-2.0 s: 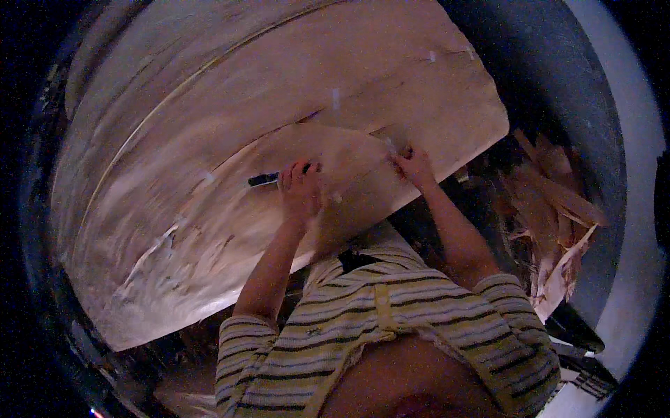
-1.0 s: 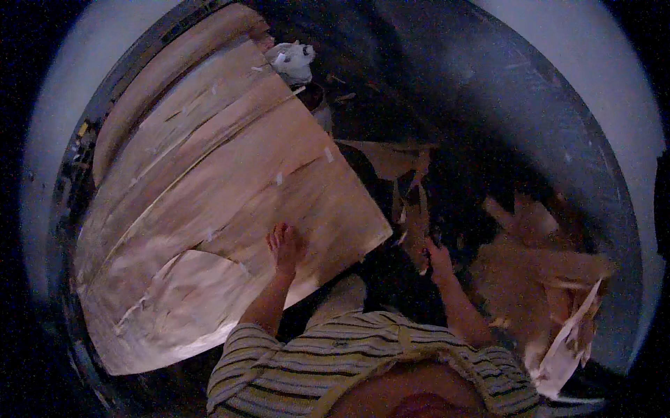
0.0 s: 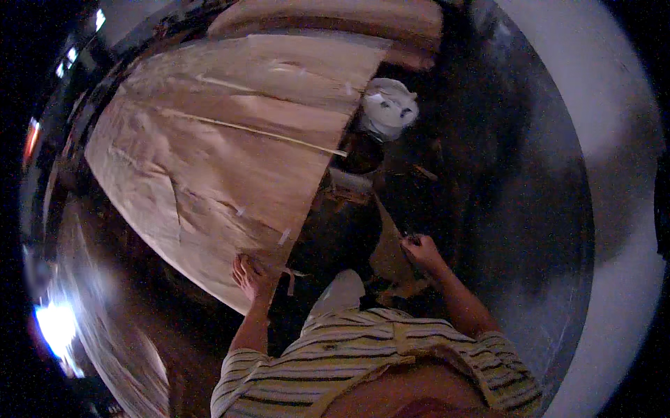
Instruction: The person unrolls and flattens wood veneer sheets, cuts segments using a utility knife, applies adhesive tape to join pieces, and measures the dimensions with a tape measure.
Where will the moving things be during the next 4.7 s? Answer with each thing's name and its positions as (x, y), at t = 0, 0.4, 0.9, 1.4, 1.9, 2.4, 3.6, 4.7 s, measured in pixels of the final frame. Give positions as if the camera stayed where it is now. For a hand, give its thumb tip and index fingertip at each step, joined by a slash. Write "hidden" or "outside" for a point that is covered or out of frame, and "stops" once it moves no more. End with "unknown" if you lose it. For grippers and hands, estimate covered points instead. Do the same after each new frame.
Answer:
black utility knife: (409, 238) (340, 177) (333, 137) (313, 151) (341, 120) (340, 96) (327, 117) (361, 122)
long thin measuring stick: (251, 131) (261, 151) (216, 164) (216, 173) (218, 161) (228, 154) (219, 154) (225, 170)
wide taped veneer sheet: (215, 178) (215, 178) (215, 177) (208, 180) (212, 177) (229, 176) (211, 179) (219, 180)
narrow taped veneer sheet: (262, 73) (262, 73) (262, 73) (262, 73) (262, 73) (262, 73) (262, 73) (290, 71)
left hand: (256, 262)/(246, 257) (243, 267)/(238, 263) (290, 167)/(292, 169) (304, 194)/(304, 193) (307, 187)/(311, 187) (309, 170)/(309, 172) (312, 179)/(304, 183) (316, 206)/(321, 206)
right hand: (405, 241)/(410, 245) (337, 180)/(342, 166) (334, 145)/(333, 126) (316, 152)/(310, 145) (339, 130)/(342, 131) (332, 108)/(334, 107) (331, 126)/(328, 121) (346, 119)/(351, 123)

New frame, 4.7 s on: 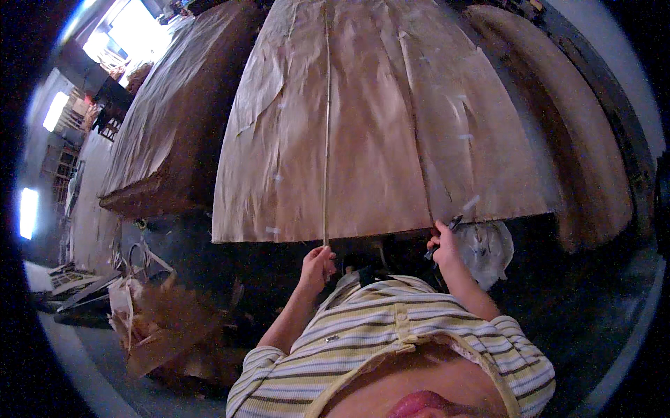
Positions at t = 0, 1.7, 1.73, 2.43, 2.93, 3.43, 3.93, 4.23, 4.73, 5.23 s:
black utility knife: (444, 236) (461, 214) (460, 216) (431, 185) (460, 168) (277, 181) (269, 195) (286, 202) (304, 173) (277, 51)
long thin measuring stick: (328, 131) (299, 131) (299, 131) (339, 109) (441, 87) (446, 59) stops
wide taped veneer sheet: (319, 131) (322, 119) (322, 120) (322, 108) (326, 98) stops
narrow taped veneer sheet: (466, 120) (453, 112) (454, 111) (455, 106) (453, 60) stops
left hand: (325, 246)/(330, 249) (299, 221)/(303, 223) (298, 220)/(301, 221) (350, 205)/(351, 205) (319, 233)/(325, 230) (228, 293)/(232, 292) (199, 278)/(201, 280) (189, 249)/(190, 249) (207, 152)/(209, 153) (213, 103)/(214, 105)
right hand: (438, 219)/(438, 226) (455, 203)/(456, 204) (455, 202)/(455, 203) (425, 189)/(426, 192) (438, 173)/(442, 166) (283, 182)/(279, 174) (270, 193)/(268, 186) (286, 196)/(287, 191) (300, 171)/(310, 173) (280, 53)/(279, 47)

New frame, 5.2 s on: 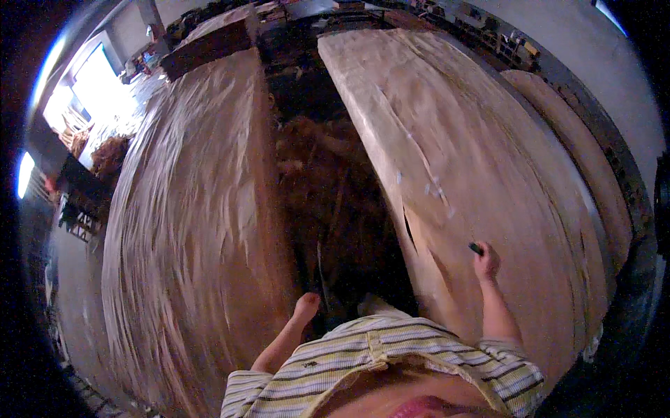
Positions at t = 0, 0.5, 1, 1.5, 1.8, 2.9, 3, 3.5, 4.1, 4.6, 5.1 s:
black utility knife: (476, 249) (409, 146) (423, 111) (421, 79) (416, 58) (392, 38) (393, 39) (392, 36) (393, 36) (406, 50) (422, 59)
left hand: (322, 295)/(322, 296) (302, 205)/(303, 204) (319, 120)/(320, 121) (353, 62)/(353, 64) (388, 49)/(389, 47) (389, 44)/(390, 43) (389, 43)/(390, 41) (388, 41)/(389, 38) (388, 39)/(389, 36) (391, 39)/(392, 36) (397, 40)/(400, 38)
right hand: (481, 253)/(483, 245) (413, 146)/(412, 139) (423, 111)/(426, 108) (420, 78)/(423, 79) (412, 58)/(415, 60) (392, 38)/(396, 40) (393, 38)/(396, 40) (391, 36)/(395, 38) (392, 36)/(396, 38) (406, 47)/(409, 51) (423, 56)/(423, 62)

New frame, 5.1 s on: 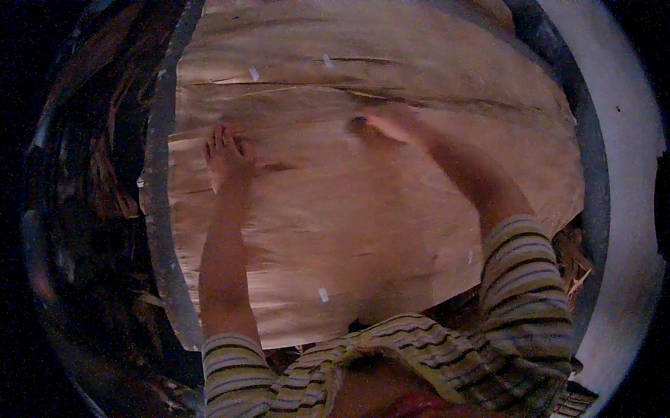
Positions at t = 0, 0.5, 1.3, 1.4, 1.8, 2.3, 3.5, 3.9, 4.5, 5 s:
black utility knife: (360, 122) (395, 97) (497, 110) (491, 107) (476, 109) (525, 125) (550, 122) (557, 130) (558, 136) (572, 154)
left hand: (238, 144)/(224, 129) (368, 106)/(359, 82) (366, 90)/(352, 71) (374, 87)/(363, 66) (474, 111)/(473, 97) (459, 115)/(454, 97) (527, 115)/(526, 101) (524, 114)/(522, 102) (563, 155)/(562, 146) (563, 158)/(563, 149)
right hand: (362, 118)/(362, 123) (411, 107)/(409, 103) (499, 117)/(498, 119) (497, 115)/(495, 117) (480, 110)/(475, 106) (527, 130)/(524, 128) (553, 123)/(550, 123) (559, 133)/(558, 134) (561, 138)/(559, 136) (574, 157)/(573, 156)

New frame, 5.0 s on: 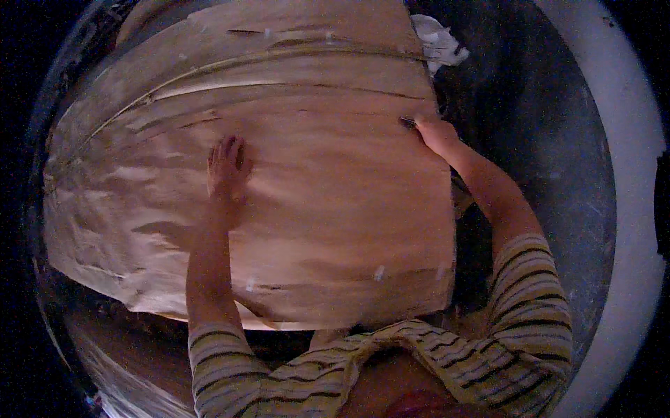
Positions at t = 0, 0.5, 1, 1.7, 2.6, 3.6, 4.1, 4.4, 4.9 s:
black utility knife: (409, 123) (457, 166) (402, 164) (430, 164) (440, 70) (399, 70) (443, 69) (439, 76) (445, 66)
long thin measuring stick: (230, 63) (230, 63) (230, 63) (230, 63) (230, 63) (384, 40) outside stops
thin veneer offcut strip: (304, 102) (304, 102) (305, 131) (295, 175) outside hidden hidden hidden hidden
white adhesive tape strip: hidden hidden hidden hidden hidden hidden hidden (439, 95) (446, 78)
left hand: (252, 161)/(243, 141) (378, 199)/(367, 178) (361, 212)/(355, 196) (410, 182)/(397, 172) (411, 173)/(397, 167) (411, 170)/(404, 166) (408, 155)/(403, 152) (438, 102)/(421, 95) (447, 77)/(442, 80)
right hand: (418, 128)/(421, 127) (454, 169)/(450, 164) (405, 172)/(405, 154) (436, 162)/(424, 162) (436, 73)/(433, 70) (409, 78)/(404, 65) (442, 76)/(439, 70) (443, 77)/(439, 74) (448, 70)/(442, 63)

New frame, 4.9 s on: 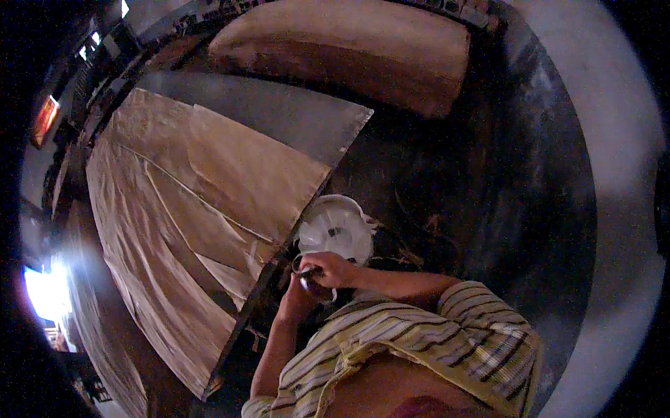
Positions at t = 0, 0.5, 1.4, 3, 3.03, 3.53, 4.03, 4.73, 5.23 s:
black utility knife: (311, 272) (273, 267) hidden (293, 279) (302, 272) (371, 250) (333, 277) (335, 269) (268, 283)
white adhesive tape strip: (306, 282) (246, 289) hidden (308, 258) (317, 249) (293, 296) (319, 285) (343, 306) (326, 300)
left hand: (312, 280)/(316, 277) (216, 293)/(215, 294) (328, 290)/(315, 275) (292, 287)/(288, 282) (292, 284)/(288, 281) (194, 334)/(196, 337) (312, 284)/(313, 285) (294, 315)/(293, 314) (232, 321)/(231, 319)
right hand: (314, 276)/(306, 268) (278, 287)/(272, 286) (320, 276)/(321, 272) (300, 294)/(283, 280) (302, 293)/(288, 280) (372, 257)/(367, 250) (330, 287)/(324, 280) (337, 276)/(323, 271) (265, 290)/(267, 290)

